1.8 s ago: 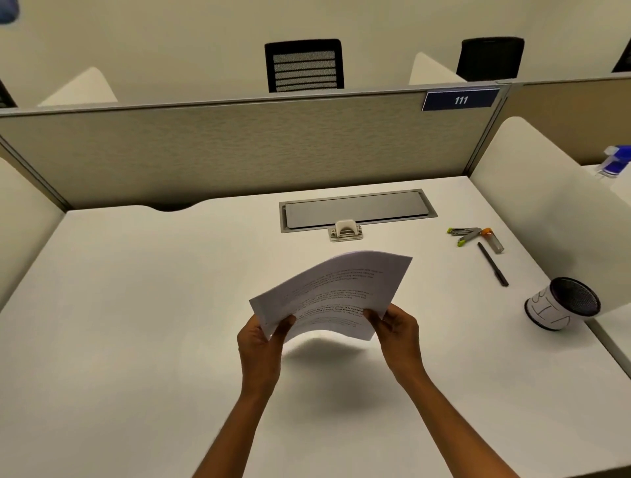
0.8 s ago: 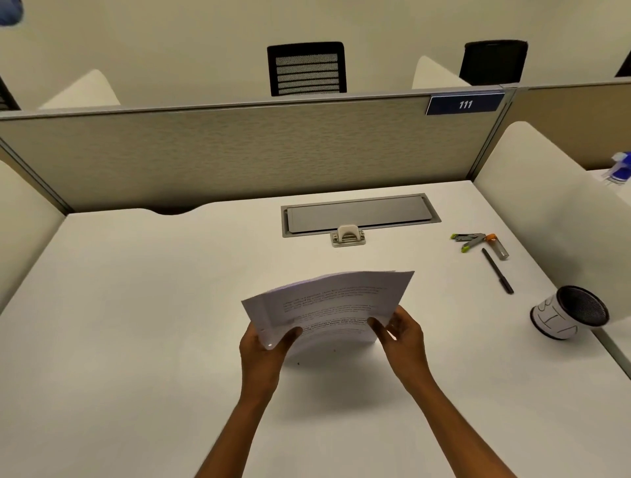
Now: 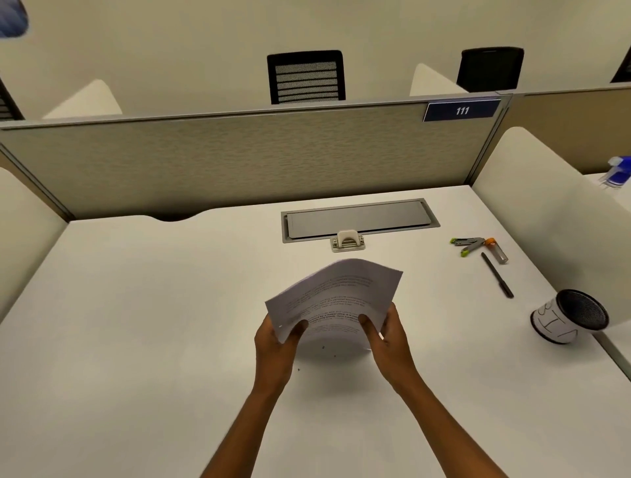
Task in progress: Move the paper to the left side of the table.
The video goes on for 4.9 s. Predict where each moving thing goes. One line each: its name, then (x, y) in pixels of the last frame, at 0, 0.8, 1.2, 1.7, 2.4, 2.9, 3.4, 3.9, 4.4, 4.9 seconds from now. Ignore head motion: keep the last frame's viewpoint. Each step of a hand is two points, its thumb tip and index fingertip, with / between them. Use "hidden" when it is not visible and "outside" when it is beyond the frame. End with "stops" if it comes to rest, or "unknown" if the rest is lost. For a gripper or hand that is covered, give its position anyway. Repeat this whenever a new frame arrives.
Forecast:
printed white paper sheets: (334, 306) (335, 301) (341, 302) (343, 309) (310, 275) (228, 272) (193, 292) (188, 310) (228, 293) (282, 272)
left hand: (305, 321)/(297, 303) (296, 312)/(295, 301) (295, 315)/(295, 303) (303, 318)/(300, 305) (268, 287)/(270, 285) (216, 305)/(217, 293) (190, 320)/(180, 317) (179, 339)/(169, 330) (213, 318)/(202, 302) (254, 292)/(252, 280)
right hand: (360, 314)/(370, 294) (379, 313)/(378, 304) (383, 315)/(383, 309) (382, 322)/(382, 315) (368, 287)/(369, 280) (363, 279)/(355, 268) (339, 258)/(334, 256) (323, 289)/(324, 294) (343, 281)/(328, 273) (326, 263)/(326, 258)

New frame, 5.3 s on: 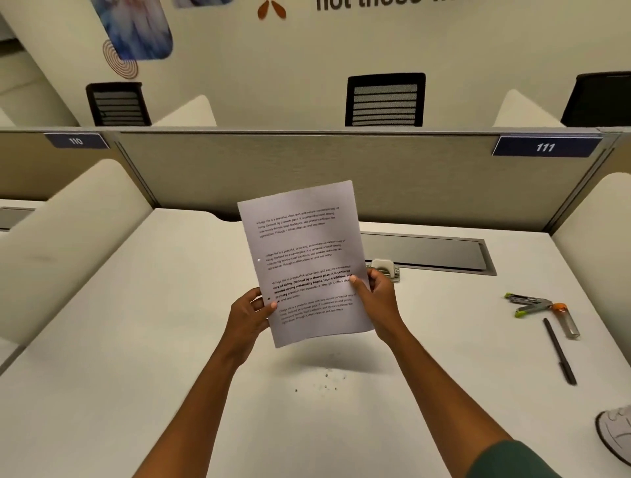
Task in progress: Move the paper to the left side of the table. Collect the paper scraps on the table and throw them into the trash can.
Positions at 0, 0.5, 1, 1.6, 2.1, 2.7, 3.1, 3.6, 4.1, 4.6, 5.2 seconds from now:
printed white paper sheets: (308, 264) (265, 251) (197, 253) (166, 257) (162, 251) (157, 248) (151, 248) stops
left hand: (276, 304)/(276, 290) (215, 293)/(216, 281) (135, 279)/(141, 268) (110, 271)/(115, 264) (109, 262)/(113, 258) (117, 254)/(117, 244) (149, 258)/(143, 243) (212, 276)/(208, 255) (272, 298)/(265, 274) (298, 342)/(291, 314) (300, 385)/(298, 358)
right hand: (352, 275)/(353, 273) (291, 264)/(295, 254) (205, 269)/(210, 261) (167, 261)/(178, 254) (167, 253)/(177, 248) (170, 249)/(187, 242) (184, 254)/(199, 239) (252, 279)/(270, 261) (339, 301)/(356, 283) (355, 335)/(362, 319) (320, 368)/(318, 371)

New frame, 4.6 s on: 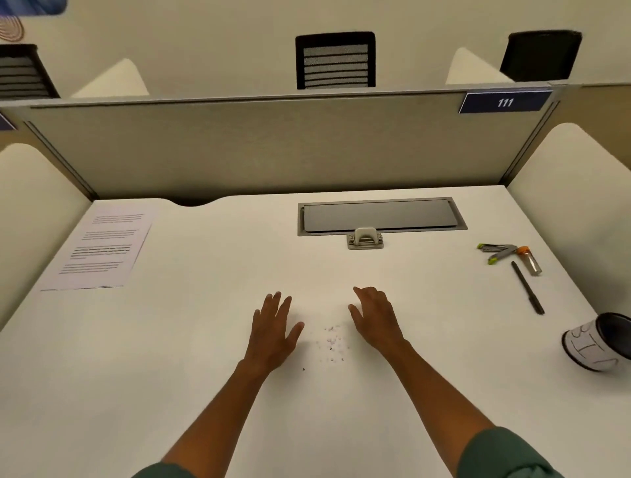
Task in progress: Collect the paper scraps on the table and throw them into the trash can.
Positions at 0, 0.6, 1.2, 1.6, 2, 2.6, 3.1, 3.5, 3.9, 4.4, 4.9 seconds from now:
bunch of tiny paper scraps: (334, 346) (332, 350) (330, 353) (332, 352) (323, 349) (320, 355) (335, 357) (344, 359) (335, 362) stops
left hand: (299, 322)/(286, 296) (309, 364)/(300, 338) (299, 353)/(296, 326) (313, 363)/(305, 331) (315, 359)/(296, 325) (306, 364)/(297, 335) (325, 371)/(318, 342) (335, 375)/(331, 343) (306, 370)/(297, 338) (318, 400)/(313, 371) (329, 378)/(327, 348)
right hand: (354, 305)/(358, 288) (325, 344)/(323, 347) (358, 352)/(352, 349) (367, 349)/(357, 328) (325, 357)/(323, 362) (320, 330)/(317, 332) (354, 354)/(345, 349) (378, 369)/(367, 345) (342, 346)/(337, 348) (359, 378)/(350, 356) (351, 359)/(346, 342)

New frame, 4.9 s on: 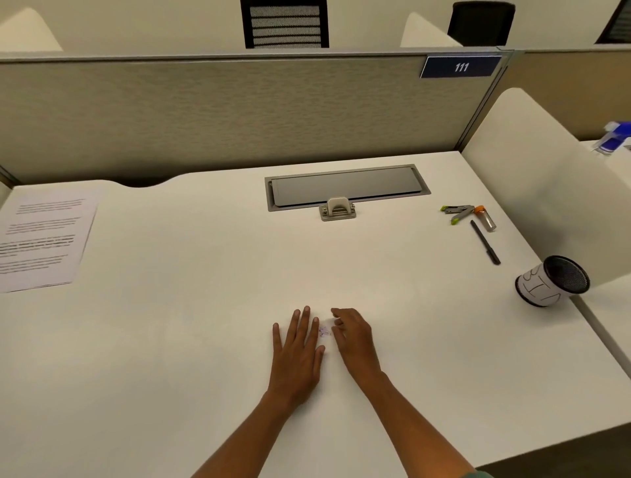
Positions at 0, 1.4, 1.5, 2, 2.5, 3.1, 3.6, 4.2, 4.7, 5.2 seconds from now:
bunch of tiny paper scraps: (325, 331) hidden hidden hidden hidden (349, 312) (465, 268) (525, 270) (567, 271) hidden
left hand: (319, 346)/(313, 318) (296, 340)/(287, 314) (296, 340)/(287, 314) (294, 339)/(287, 314) (292, 337)/(284, 309) (313, 311)/(306, 283) (426, 286)/(417, 257) (523, 277)/(514, 247) (518, 273)/(510, 244) (514, 270)/(504, 242)
right hand: (338, 325)/(332, 310) (308, 344)/(311, 342) (310, 340)/(312, 343) (327, 338)/(319, 331) (327, 335)/(318, 339) (345, 309)/(347, 304) (468, 266)/(460, 262) (590, 257)/(597, 255) (582, 265)/(572, 262) (588, 264)/(575, 262)

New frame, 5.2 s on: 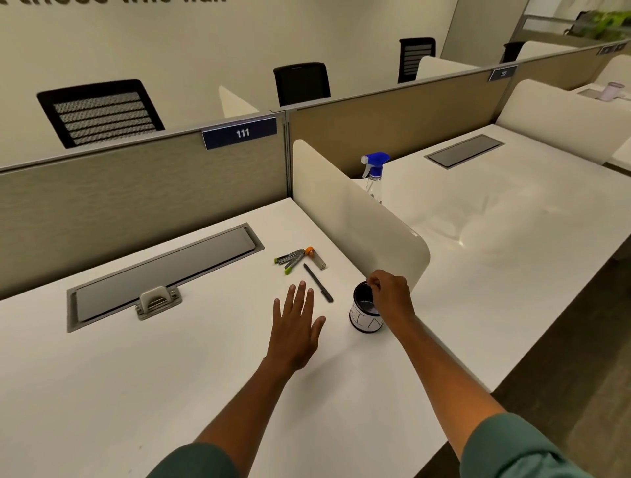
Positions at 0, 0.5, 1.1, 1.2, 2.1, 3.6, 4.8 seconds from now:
left hand: (320, 316)/(309, 288) (300, 327)/(285, 296) (184, 372)/(163, 334) (158, 384)/(136, 347) outside/(57, 472) stops
right hand: (380, 286)/(372, 286) (338, 290)/(350, 270) (211, 340)/(234, 292) (187, 353)/(211, 302) (124, 462)/(123, 461) outside outside

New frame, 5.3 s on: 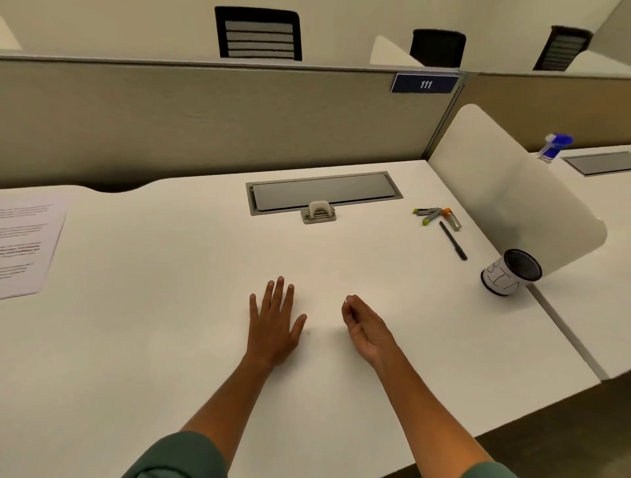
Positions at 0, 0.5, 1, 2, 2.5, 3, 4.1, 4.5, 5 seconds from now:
left hand: (301, 314)/(288, 285) (385, 293)/(376, 262) (478, 282)/(469, 251) (475, 268)/(464, 240) (470, 266)/(459, 237) (408, 270)/(395, 241) (276, 317)/(262, 292) (274, 325)/(260, 300) (272, 323)/(257, 297)
right hand: (347, 302)/(350, 298) (446, 271)/(443, 269) (545, 261)/(548, 259) (530, 260)/(527, 258) (526, 251)/(530, 246) (432, 260)/(437, 247) (310, 334)/(309, 329) (311, 329)/(309, 331) (318, 336)/(317, 339)

